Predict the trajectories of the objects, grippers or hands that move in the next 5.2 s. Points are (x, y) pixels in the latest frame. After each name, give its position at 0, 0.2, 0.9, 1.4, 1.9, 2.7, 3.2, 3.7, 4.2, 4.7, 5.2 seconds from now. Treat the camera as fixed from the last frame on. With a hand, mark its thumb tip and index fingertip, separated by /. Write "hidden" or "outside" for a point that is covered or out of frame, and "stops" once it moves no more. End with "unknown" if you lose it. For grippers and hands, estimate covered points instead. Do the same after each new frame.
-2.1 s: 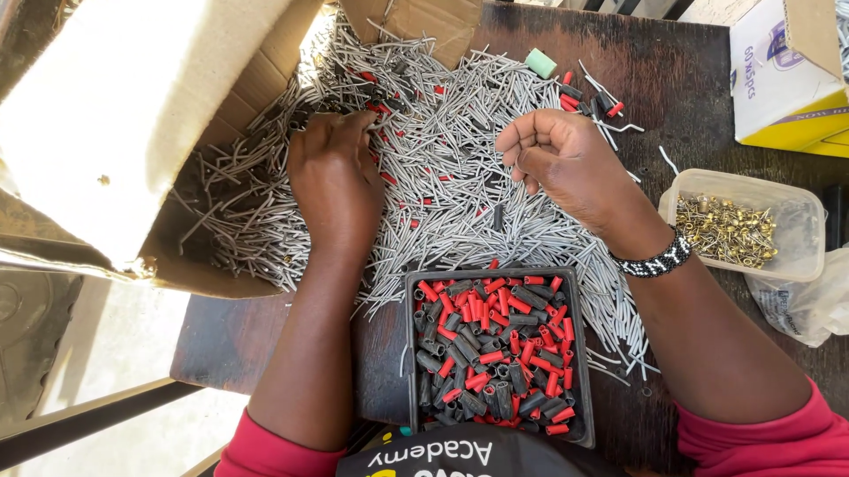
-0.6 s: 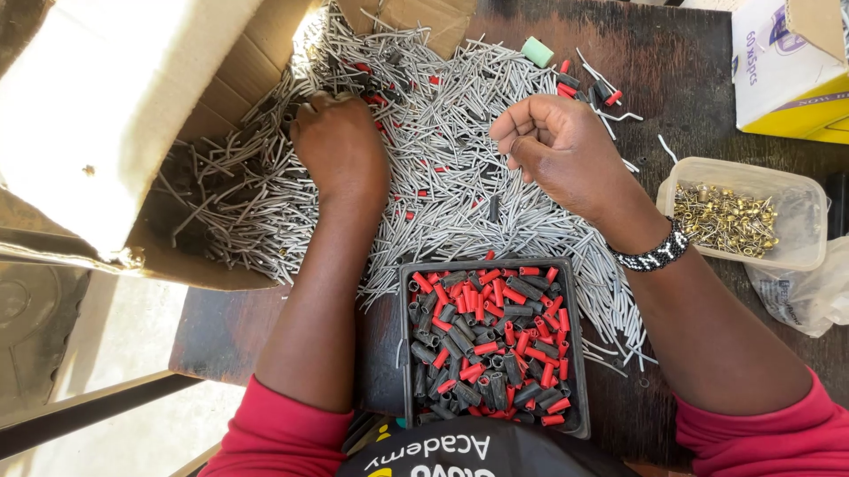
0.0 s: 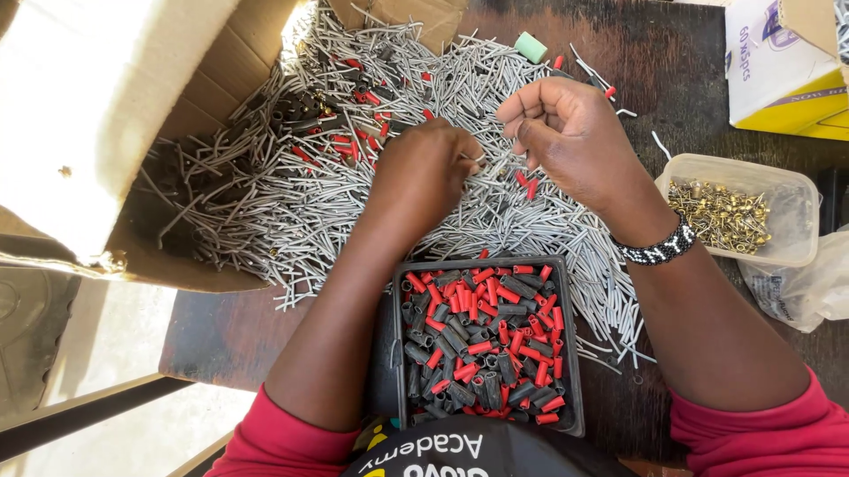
left hand: (463, 163)/(476, 161) (424, 142)/(435, 144) (430, 156)/(436, 148) (455, 153)/(455, 142) (488, 182)/(480, 153) (468, 186)/(468, 152) (459, 176)/(462, 144) (450, 161)/(451, 128) (469, 185)/(463, 160) (472, 210)/(441, 185) (446, 177)/(444, 152)
right hand: (523, 126)/(501, 119) (506, 119)/(500, 127) (509, 177)/(509, 181) (505, 170)/(496, 166) (530, 123)/(529, 131) (529, 179)/(521, 184) (524, 186)/(521, 190) (520, 161)/(523, 169) (503, 139)/(498, 135) (488, 156)/(472, 151) (456, 166)/(458, 161)

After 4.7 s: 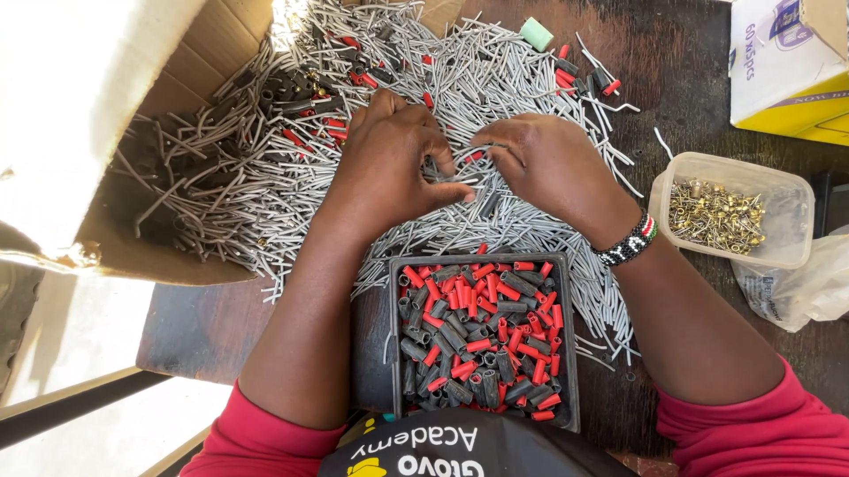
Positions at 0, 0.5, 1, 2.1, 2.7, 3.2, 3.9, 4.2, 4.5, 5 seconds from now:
left hand: (476, 203)/(445, 176) (450, 168)/(449, 141) (427, 158)/(434, 133) (453, 151)/(459, 151) (458, 158)/(461, 156) (443, 142)/(455, 150) (491, 133)/(495, 129) (455, 120)/(461, 108) (426, 132)/(432, 131) (435, 141)/(421, 131)
right hand: (495, 147)/(477, 142) (460, 157)/(462, 151) (506, 155)/(479, 145) (497, 155)/(487, 163) (480, 155)/(492, 165) (480, 157)/(484, 161) (512, 134)/(501, 131) (495, 120)/(491, 127) (479, 145)/(480, 143) (492, 138)/(491, 147)

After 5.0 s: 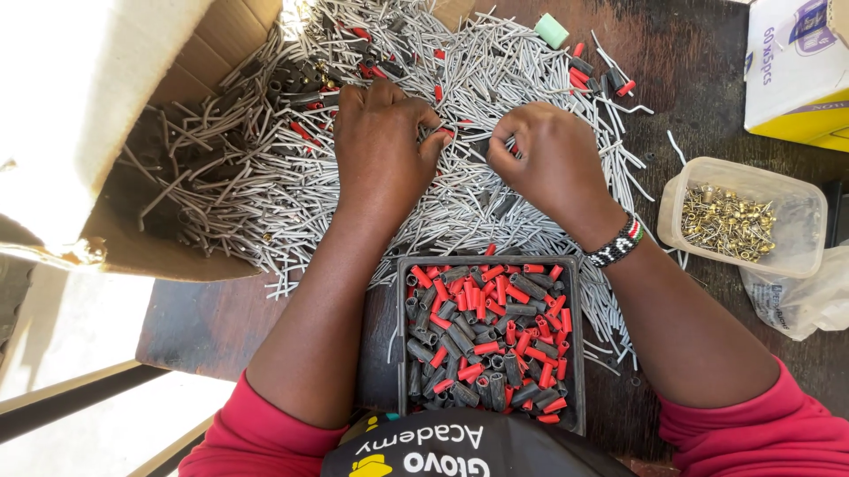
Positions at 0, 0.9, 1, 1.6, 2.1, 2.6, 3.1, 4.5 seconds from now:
left hand: (446, 137)/(432, 126) (423, 139)/(430, 134) (419, 138)/(422, 127) (420, 137)/(425, 130) (425, 139)/(435, 134) (431, 139)/(430, 133) (440, 142)/(438, 121) (426, 139)/(423, 117)
right hand: (503, 136)/(502, 146) (481, 142)/(464, 129) (473, 146)/(460, 132) (473, 144)/(458, 134) (463, 147)/(456, 146) (524, 112)/(514, 125) (466, 171)/(462, 168) (459, 170)/(454, 155)

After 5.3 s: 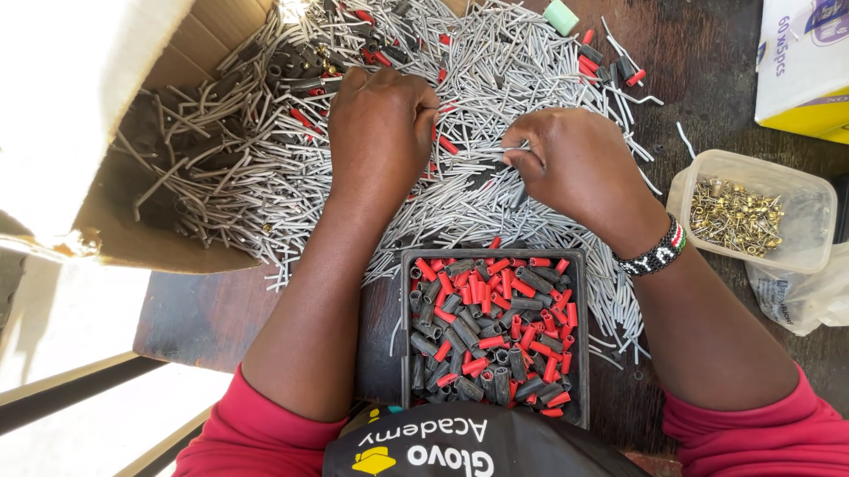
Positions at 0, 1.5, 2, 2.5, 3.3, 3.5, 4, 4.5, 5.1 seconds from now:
small bunch of grey wire pieces: (512, 150) (495, 151) (507, 159) (524, 136) outside outside hidden hidden hidden
left hand: (424, 114)/(431, 116) (487, 155)/(483, 151) (509, 153)/(501, 146) (516, 145)/(507, 108) (489, 159)/(485, 147) (488, 160)/(488, 139) (461, 153)/(482, 148) (484, 125)/(492, 129) (475, 95)/(472, 92)
right hand: (506, 153)/(511, 151) (502, 140)/(530, 169) (519, 147)/(513, 175) (523, 137)/(510, 151) outside outside outside outside/(827, 51) (514, 151)/(520, 131)

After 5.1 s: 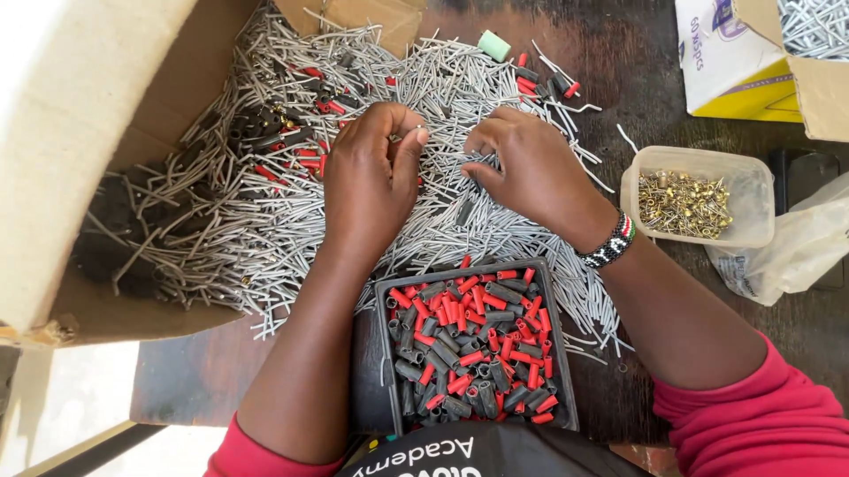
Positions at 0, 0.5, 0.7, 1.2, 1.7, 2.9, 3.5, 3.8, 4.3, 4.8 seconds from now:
small bunch of grey wire pieces: hidden (482, 158) (482, 146) (479, 142) (461, 145) hidden hidden hidden hidden hidden
small bunch of grey wire pieces: hidden hidden hidden hidden hidden hidden hidden (442, 153) (471, 153) (516, 181)
left hand: (419, 131)/(416, 128) (426, 134)/(419, 136) (426, 134)/(419, 135) (445, 137)/(444, 137) (451, 133)/(445, 127) (427, 175)/(425, 149) (422, 172)/(420, 167) (432, 165)/(431, 163) (456, 158)/(455, 159) (507, 180)/(508, 193)
right hand: (469, 172)/(472, 154) (475, 169)/(479, 158) (482, 152)/(483, 148) (476, 140)/(475, 141) (455, 152)/(452, 143) outside (493, 169)/(504, 128) (508, 171)/(506, 147) (565, 143)/(588, 139) (527, 181)/(523, 160)

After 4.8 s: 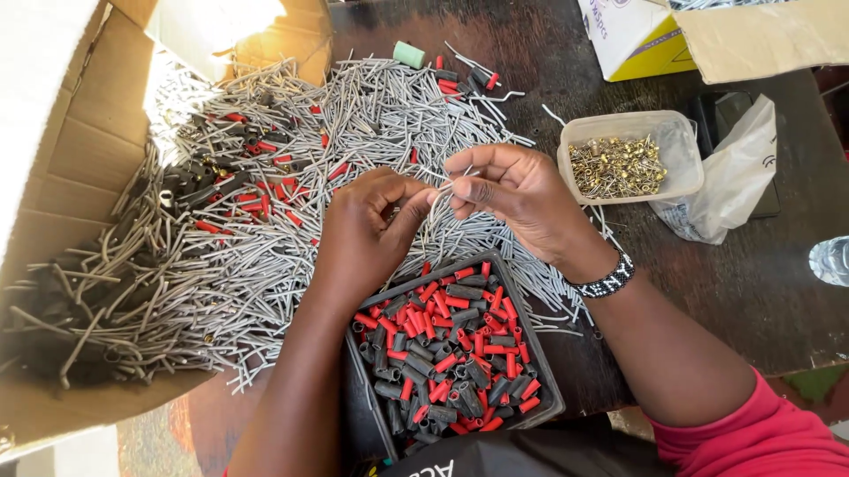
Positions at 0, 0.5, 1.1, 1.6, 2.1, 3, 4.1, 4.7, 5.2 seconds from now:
small bunch of grey wire pieces: (444, 187) (516, 132) hidden hidden hidden hidden hidden hidden hidden
small bunch of grey wire pieces: hidden hidden hidden hidden hidden (498, 211) (447, 204) (433, 192) (442, 197)
left hand: (433, 188)/(438, 200) (404, 201)/(395, 194) (389, 220)/(395, 219) (391, 214)/(391, 218) (431, 235)/(417, 212) (400, 213)/(405, 209) (448, 206)/(448, 190) (439, 192)/(438, 178) (445, 203)/(441, 188)
right hand: (456, 183)/(450, 163) (551, 115)/(558, 93) outside (502, 232)/(511, 186) (509, 223)/(503, 199) (516, 212)/(511, 205) (461, 211)/(469, 197) (462, 215)/(461, 185) (477, 201)/(470, 181)

